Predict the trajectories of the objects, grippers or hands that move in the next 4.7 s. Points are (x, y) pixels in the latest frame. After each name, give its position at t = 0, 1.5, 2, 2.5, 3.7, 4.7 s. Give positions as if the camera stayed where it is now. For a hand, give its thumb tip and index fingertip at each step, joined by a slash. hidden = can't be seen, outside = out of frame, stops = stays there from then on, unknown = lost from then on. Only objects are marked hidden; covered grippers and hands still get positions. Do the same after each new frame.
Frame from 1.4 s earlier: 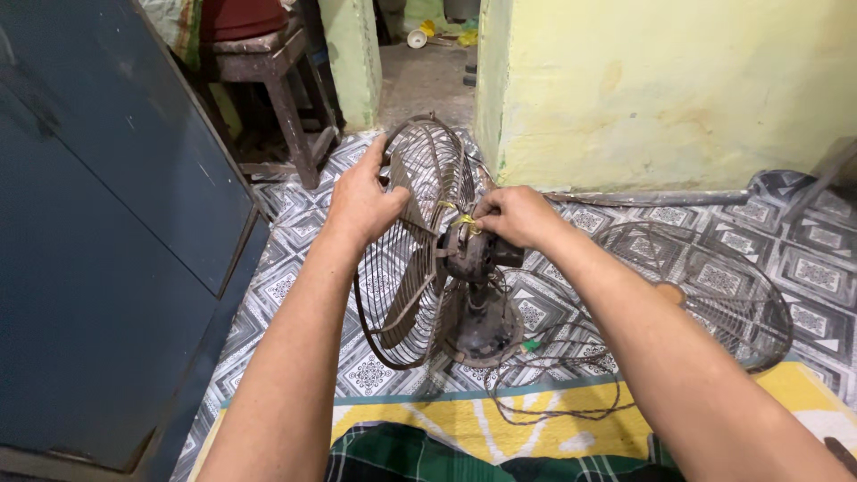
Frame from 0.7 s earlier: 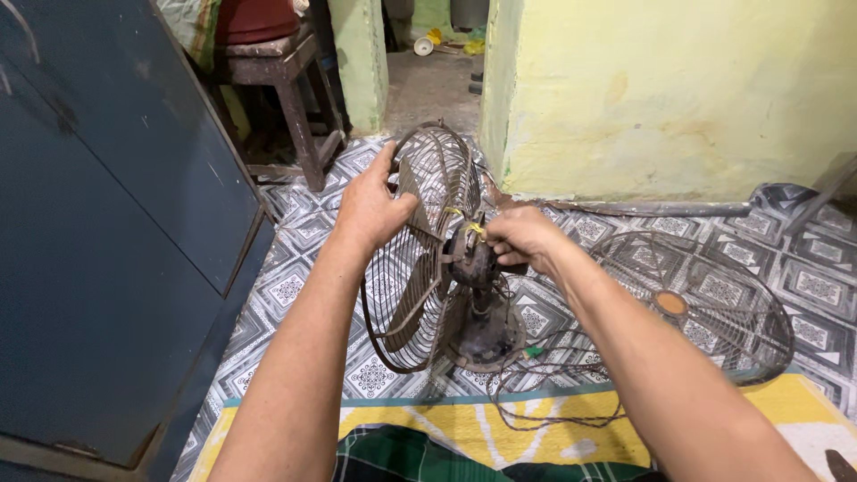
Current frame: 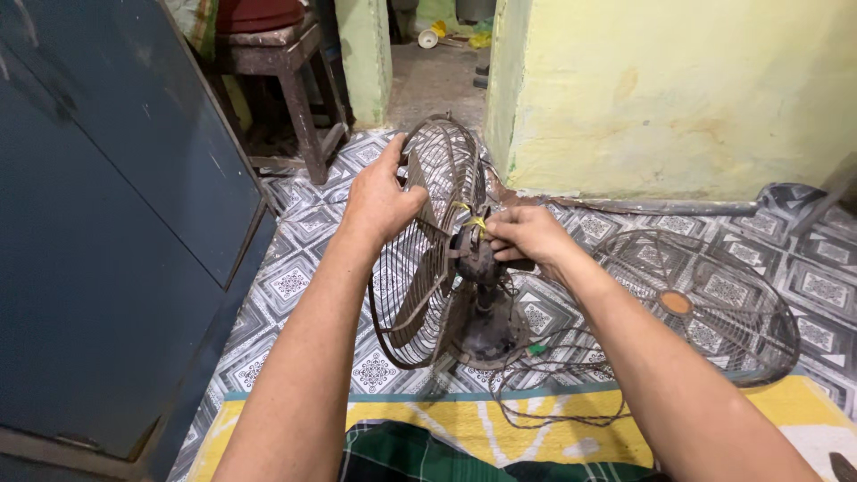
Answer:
left hand: (418, 193)/(399, 135) (420, 185)/(395, 132) (420, 185)/(393, 125) (426, 192)/(417, 135) (425, 203)/(408, 140) (418, 202)/(408, 147)
right hand: (492, 227)/(489, 229) (491, 237)/(497, 222) (482, 226)/(490, 216) (485, 221)/(488, 225) (492, 227)/(495, 233) (511, 212)/(509, 218)

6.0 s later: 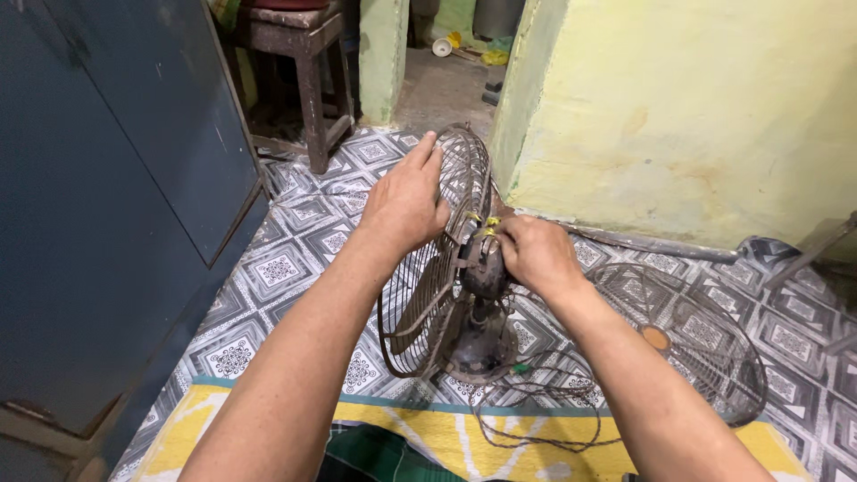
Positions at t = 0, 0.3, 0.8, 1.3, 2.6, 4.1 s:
old metal table fan: (466, 269) (468, 271) (469, 272) (469, 270) (478, 263) (494, 260)
left hand: (441, 203)/(439, 147) (441, 204)/(439, 148) (442, 206)/(435, 147) (439, 207)/(432, 149) (443, 201)/(436, 131) (432, 205)/(410, 160)
right hand: (502, 237)/(501, 230) (480, 242)/(484, 233) (503, 221)/(505, 224) (507, 220)/(521, 197) (492, 267)/(508, 227) (525, 315)/(526, 300)

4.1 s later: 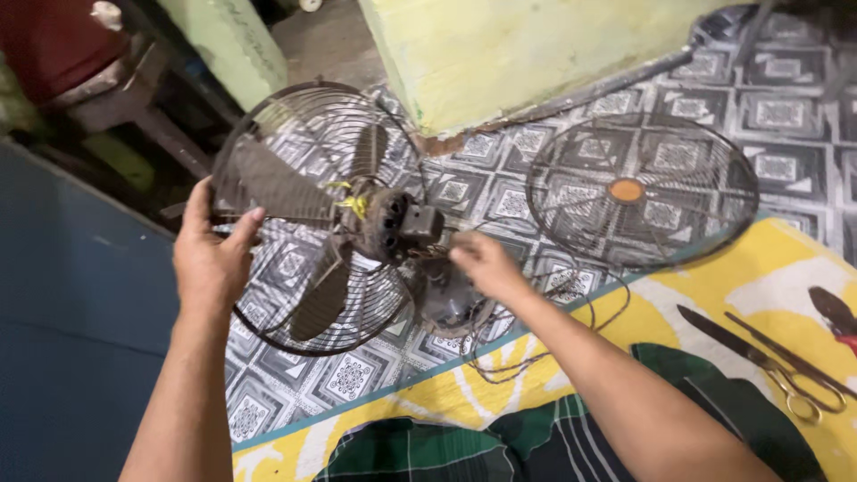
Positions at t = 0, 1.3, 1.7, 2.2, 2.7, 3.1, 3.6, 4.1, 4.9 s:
left hand: (260, 211)/(214, 176) (274, 208)/(240, 195) (281, 209)/(237, 188) (285, 210)/(238, 190) (284, 211)/(243, 191) (278, 210)/(241, 191) (275, 214)/(228, 191) (274, 218)/(230, 200) (305, 244)/(255, 220)
right hand: (451, 254)/(452, 236) (425, 268)/(443, 264) (444, 255)/(422, 283) (424, 264)/(440, 265) (444, 256)/(426, 280) (429, 258)/(438, 271) (428, 265)/(433, 257) (444, 256)/(428, 277) (422, 258)/(444, 246)

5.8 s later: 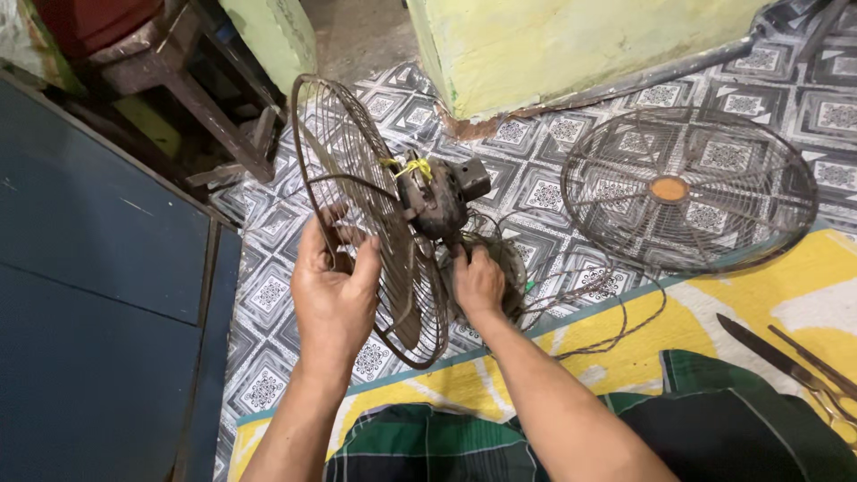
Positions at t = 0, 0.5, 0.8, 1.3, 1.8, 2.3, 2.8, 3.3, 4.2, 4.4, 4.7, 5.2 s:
old metal table fan: (415, 217) (402, 210) (397, 213) (385, 231) (399, 243) (420, 219) (449, 201) (454, 203) (465, 203) (468, 204) (463, 193) (413, 202)
left hand: (372, 240)/(354, 209) (363, 240)/(334, 205) (361, 239)/(275, 194) (320, 164)/(235, 106) (321, 182)/(259, 111) (329, 144)/(297, 77) (461, 210)/(427, 155) (444, 213)/(424, 195) (475, 303)/(464, 297) (518, 276)/(489, 271) (492, 262)/(474, 253) (398, 251)/(393, 243)
right hand: (459, 247)/(471, 254) (439, 185)/(456, 149) (386, 167)/(394, 130) (383, 185)/(383, 148) (428, 175)/(440, 166) (465, 223)/(490, 204) (473, 224)/(505, 162) (465, 175)/(456, 156) (432, 186)/(464, 161) (422, 208)/(448, 172) (414, 195)/(455, 178) (371, 196)/(418, 179)

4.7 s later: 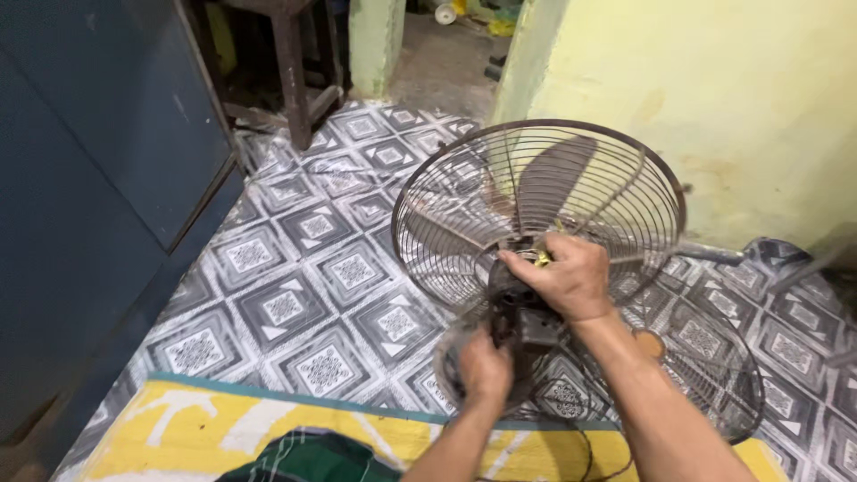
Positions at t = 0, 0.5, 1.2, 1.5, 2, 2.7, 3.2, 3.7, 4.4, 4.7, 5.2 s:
old metal table fan: (525, 270) (497, 264) (492, 267) (498, 264) (510, 277) (508, 286) (512, 296) (518, 286) (510, 285) (514, 285) (518, 286)
left hand: (510, 338)/(495, 322) (435, 290)/(431, 280) (543, 135)/(529, 68) (528, 133)/(525, 112) (522, 140)/(528, 112) (478, 184)/(487, 129) (487, 185)/(494, 132) (491, 183)/(496, 127) (529, 276)/(517, 255) (535, 271)/(507, 267) (527, 285)/(510, 262)
right hand: (500, 257)/(542, 261) (464, 241)/(509, 245) (455, 291)/(495, 241) (535, 215)/(599, 166) (543, 197)/(605, 138) (516, 196)/(554, 130) (519, 204)/(568, 146) (518, 189)/(553, 121) (512, 188)/(549, 122) (515, 190)/(554, 123) (517, 205)/(567, 138)

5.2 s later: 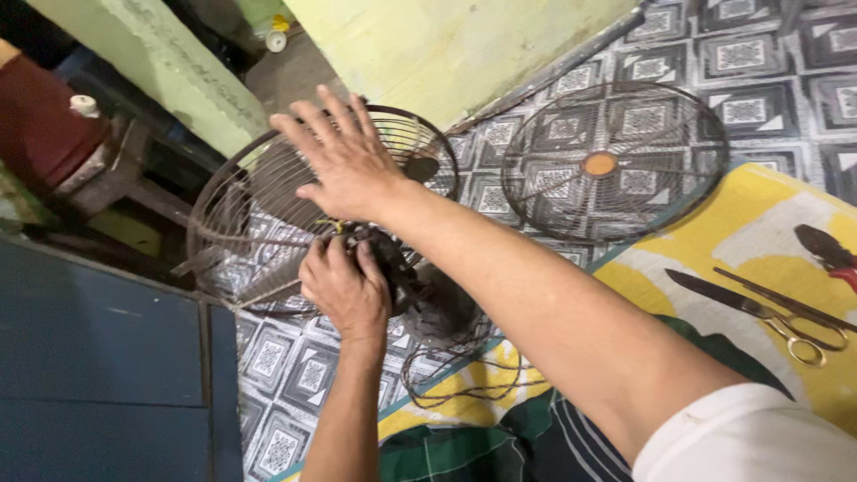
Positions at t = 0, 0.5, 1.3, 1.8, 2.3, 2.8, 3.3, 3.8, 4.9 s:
old metal table fan: (362, 249) (361, 254) (319, 257) (306, 281) (307, 282) (299, 270) (303, 269) (310, 266) (328, 252)
left hand: (365, 244)/(341, 236) (286, 188)/(229, 155) (284, 198)/(197, 160) (287, 208)/(211, 166) (289, 211)/(212, 169) (244, 236)/(157, 212) (247, 231)/(166, 210) (249, 231)/(164, 208) (261, 221)/(190, 197)
right hand: (307, 191)/(281, 118) (311, 195)/(287, 119) (340, 306)/(329, 234) (342, 300)/(315, 241) (336, 303)/(309, 246) (322, 297)/(302, 238) (324, 300)/(301, 213) (331, 298)/(315, 209) (277, 190)/(256, 108)

